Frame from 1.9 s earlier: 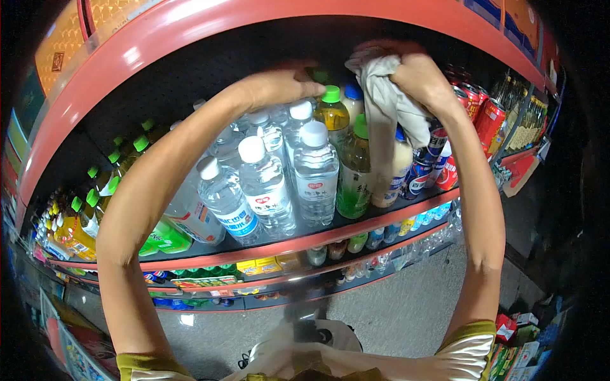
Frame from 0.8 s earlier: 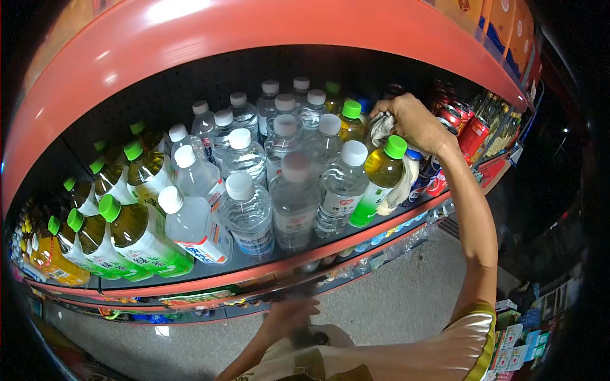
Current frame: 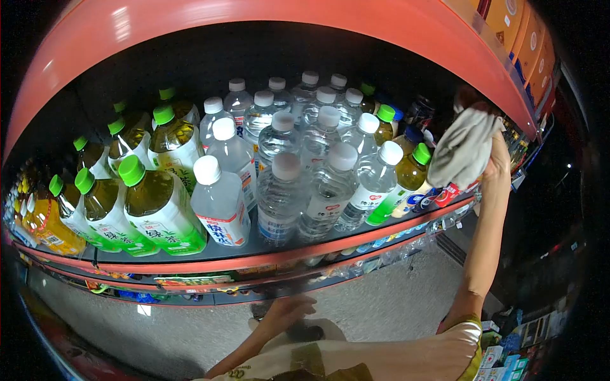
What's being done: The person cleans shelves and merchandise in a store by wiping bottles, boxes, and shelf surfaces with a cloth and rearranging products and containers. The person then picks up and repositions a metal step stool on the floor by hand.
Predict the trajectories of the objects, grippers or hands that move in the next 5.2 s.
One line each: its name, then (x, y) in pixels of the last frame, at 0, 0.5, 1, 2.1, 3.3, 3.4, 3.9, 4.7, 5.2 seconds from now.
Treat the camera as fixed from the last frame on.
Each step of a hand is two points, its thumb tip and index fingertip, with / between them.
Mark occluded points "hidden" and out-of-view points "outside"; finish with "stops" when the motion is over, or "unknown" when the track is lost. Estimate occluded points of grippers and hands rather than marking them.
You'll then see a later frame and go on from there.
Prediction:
grey cleaning cloth: (464, 148) (355, 183) (294, 199) (68, 230) hidden hidden hidden hidden hidden
left hand: (308, 307)/(313, 302) (323, 312)/(327, 307) (306, 314)/(310, 309) (236, 315)/(237, 299) (114, 362)/(97, 330) (119, 356)/(116, 334) (141, 331)/(151, 321) (141, 280)/(142, 274) (163, 270)/(159, 267)
right hand: (484, 116)/(476, 108) (358, 159)/(342, 122) (302, 168)/(273, 121) (63, 194)/(44, 182) unknown

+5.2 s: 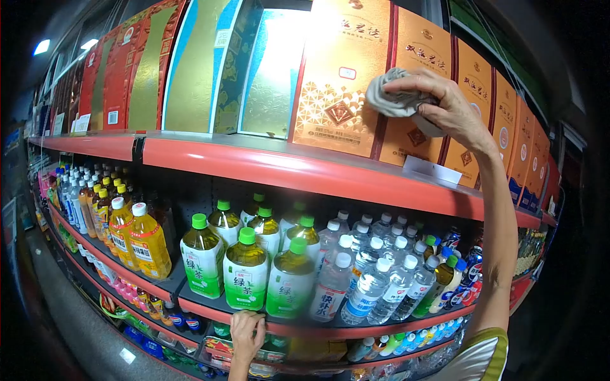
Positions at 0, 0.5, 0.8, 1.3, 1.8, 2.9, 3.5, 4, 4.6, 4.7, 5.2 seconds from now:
grey cleaning cloth: (396, 95) (441, 46) (348, 36) (181, 77) (161, 16) (75, 142) (104, 149) (192, 167) (437, 232) (461, 235) (512, 234)
left hand: (262, 321)/(262, 318) (270, 326)/(266, 319) (271, 326)/(266, 321) stops
right hand: (425, 111)/(394, 89) (450, 60)/(442, 33) outside (202, 82)/(170, 83) (170, 16)/(166, 3) (81, 149)/(75, 143) (119, 165)/(119, 151) (233, 193)/(201, 163) (464, 228)/(464, 191) (482, 227)/(488, 194) (521, 222)/(527, 209)

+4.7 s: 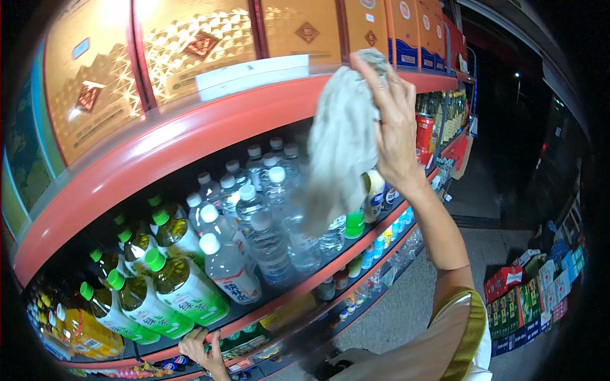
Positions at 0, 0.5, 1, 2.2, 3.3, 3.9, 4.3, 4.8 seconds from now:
grey cleaning cloth: (341, 138) (427, 102) (418, 101) (415, 215) (273, 333) (229, 351) (168, 359) (179, 357)
left hand: (216, 333)/(205, 333) (216, 331)/(204, 330) (217, 330)/(204, 333) (211, 331)/(203, 330) (260, 355)/(225, 351) (223, 354)/(200, 354) (158, 359)/(145, 360) (170, 362)/(159, 365)
right hand: (373, 112)/(357, 62) (432, 85)/(436, 69) (421, 85)/(423, 66) (408, 211)/(408, 202) (257, 335)/(249, 322) (219, 360)/(197, 346) (261, 375)/(236, 366) (288, 351)/(272, 344)

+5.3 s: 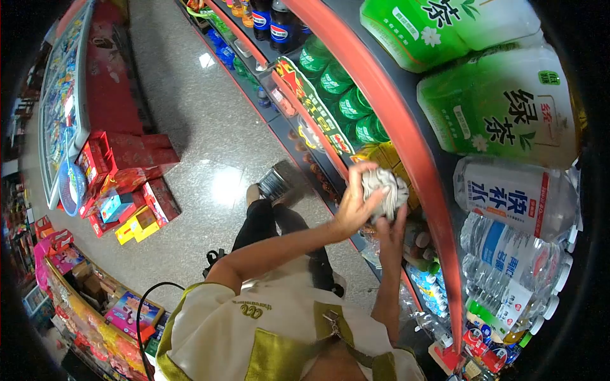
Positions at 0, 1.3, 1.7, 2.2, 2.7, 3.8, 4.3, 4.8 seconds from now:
grey cleaning cloth: (384, 193) (394, 179) (393, 183) (405, 209) (406, 213) (432, 132) (386, 183) (425, 167)
yellow iced tea carton: hidden (433, 193) (433, 193) (425, 198) (429, 189) (282, 235) (294, 242) (298, 239)
left hand: (384, 189)/(372, 165) (263, 227)/(268, 224) (307, 223)/(310, 219) (431, 202)/(444, 181) (433, 195)/(446, 177) (283, 248)/(271, 231) (294, 255)/(285, 238) (296, 254)/(289, 235)
right hand: (379, 217)/(399, 193) (391, 189)/(398, 173) (395, 196)/(402, 181) (396, 220)/(409, 208) (402, 225)/(410, 212) (439, 134)/(445, 125) (393, 195)/(385, 181) (420, 174)/(422, 166)

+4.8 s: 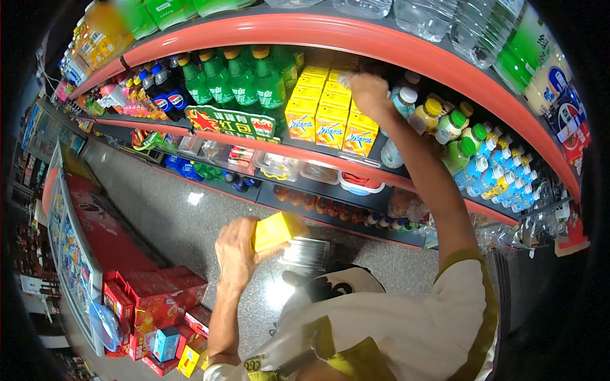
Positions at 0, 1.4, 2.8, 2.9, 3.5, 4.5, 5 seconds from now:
grey cleaning cloth: (348, 81) (366, 237) (347, 238) (349, 239) (352, 242) (357, 195) (354, 72)
yellow iced tea carton: (277, 231) (357, 87) (359, 87) (358, 87) (365, 86) stops
yellow iced tea carton: hidden (327, 89) (318, 87) (317, 87) (319, 81) (328, 81) (320, 78)
left hand: (286, 248)/(257, 227) (346, 102)/(357, 61) (361, 87)/(369, 64) (362, 85)/(363, 68) (341, 85)/(341, 61) (325, 91)/(337, 53) (333, 105)/(305, 72)
right hand: (350, 88)/(347, 84) (376, 253)/(369, 230) (357, 254)/(349, 233) (358, 254)/(351, 233) (361, 257)/(352, 235) (371, 211)/(363, 187) (358, 91)/(348, 73)

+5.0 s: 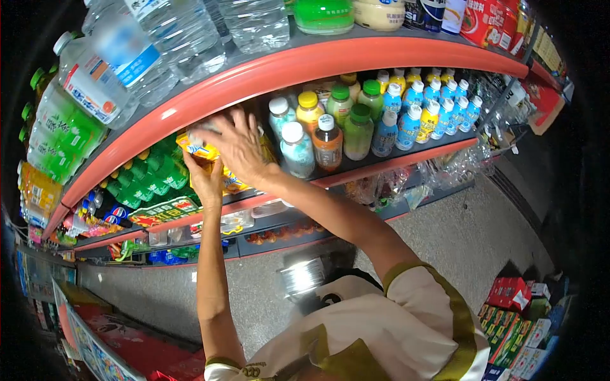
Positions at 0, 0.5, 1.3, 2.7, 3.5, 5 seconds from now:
grey cleaning cloth: (203, 131) (222, 162) (257, 190) (330, 254) (324, 270) (271, 257)
yellow iced tea carton: (257, 168) (257, 168) (257, 168) (257, 168) (289, 257) (246, 237)
left hand: (221, 158)/(183, 146) (211, 163)/(193, 145) (224, 230)/(210, 221) (315, 252)/(307, 252) (286, 260)/(280, 261) (243, 261)/(224, 229)
right hand: (216, 143)/(199, 135) (233, 170)/(226, 164) (272, 198)/(258, 192) (334, 259)/(329, 256) (332, 271)/(321, 270) (267, 258)/(270, 237)

